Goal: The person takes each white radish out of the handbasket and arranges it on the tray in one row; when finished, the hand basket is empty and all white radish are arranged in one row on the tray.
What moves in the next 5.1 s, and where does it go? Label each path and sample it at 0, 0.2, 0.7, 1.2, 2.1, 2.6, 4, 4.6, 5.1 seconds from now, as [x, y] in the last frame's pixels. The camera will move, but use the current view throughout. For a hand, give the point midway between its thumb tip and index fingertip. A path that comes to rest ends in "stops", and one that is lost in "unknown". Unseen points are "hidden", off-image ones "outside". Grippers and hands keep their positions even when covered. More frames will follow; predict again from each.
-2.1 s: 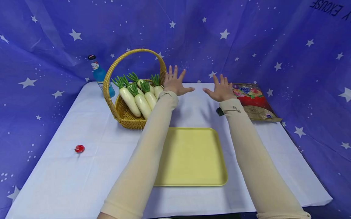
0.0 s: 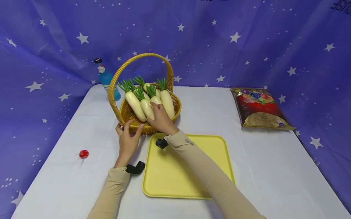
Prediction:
white radish with green top: [147, 108] [147, 109] [146, 108] [146, 107] [149, 104] [151, 107] [155, 110] [160, 142] [162, 164]
right hand: [147, 110] [147, 110] [146, 110] [147, 108] [150, 102] [151, 99] [160, 102] [162, 133] [162, 155]

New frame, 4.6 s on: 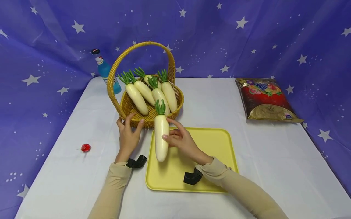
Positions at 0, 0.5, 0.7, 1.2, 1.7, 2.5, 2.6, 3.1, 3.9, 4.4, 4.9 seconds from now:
white radish with green top: [162, 137] [164, 159] [162, 162] [158, 162] stops
white radish with green top: [160, 99] [160, 99] [160, 99] [160, 99] [160, 99] [160, 99] [150, 101] [151, 100] stops
right hand: [164, 128] [163, 151] [162, 154] [160, 153] [160, 146] [156, 98] [155, 98] [153, 98] [156, 98] stops

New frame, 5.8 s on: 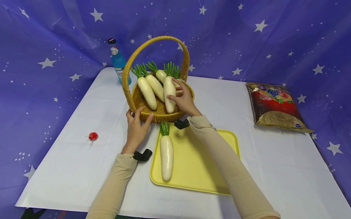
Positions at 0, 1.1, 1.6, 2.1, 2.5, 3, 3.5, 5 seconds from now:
white radish with green top: [170, 94] [183, 106] [185, 148] [181, 157] [176, 158] stops
white radish with green top: [188, 89] [188, 89] [188, 89] [188, 89] [188, 89] [188, 89] [188, 89] [179, 91]
right hand: [169, 87] [186, 97] [186, 139] [181, 150] [179, 155] [172, 157] [171, 134] [175, 85]

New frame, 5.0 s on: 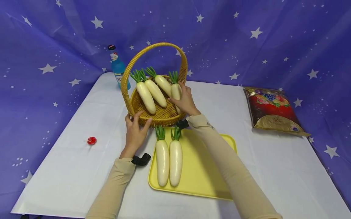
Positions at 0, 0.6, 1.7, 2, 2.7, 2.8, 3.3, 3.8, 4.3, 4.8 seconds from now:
white radish with green top: [177, 96] [174, 96] [176, 98] [177, 97] [183, 96] [186, 100] [194, 142] [190, 162] [189, 164] [189, 166]
right hand: [173, 89] [174, 91] [174, 89] [176, 88] [185, 86] [189, 90] [197, 130] [189, 152] [189, 153] [182, 133]

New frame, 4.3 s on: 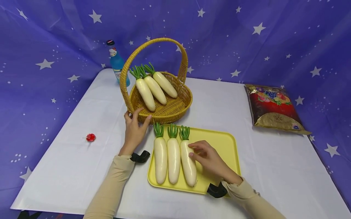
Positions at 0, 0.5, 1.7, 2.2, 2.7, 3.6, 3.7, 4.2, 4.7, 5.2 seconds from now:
white radish with green top: [165, 85] [165, 85] [165, 85] [165, 85] [162, 89] [160, 92] [159, 93] [170, 103] [203, 137] [206, 159]
right hand: [189, 151] [181, 131] [174, 67] [173, 72] [164, 81] [162, 87] [162, 88] [174, 99] [207, 134] [209, 156]

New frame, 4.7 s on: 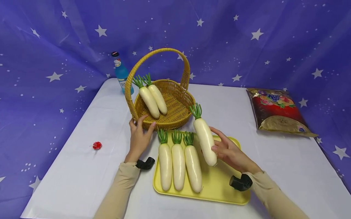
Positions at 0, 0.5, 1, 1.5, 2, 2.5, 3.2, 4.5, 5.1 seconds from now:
white radish with green top: [205, 141] [209, 163] [208, 170] [207, 170] [207, 172] [207, 172] [207, 172] hidden hidden
right hand: [209, 138] [212, 160] [210, 166] [210, 164] [211, 163] [210, 155] [197, 123] [162, 90] [159, 96]

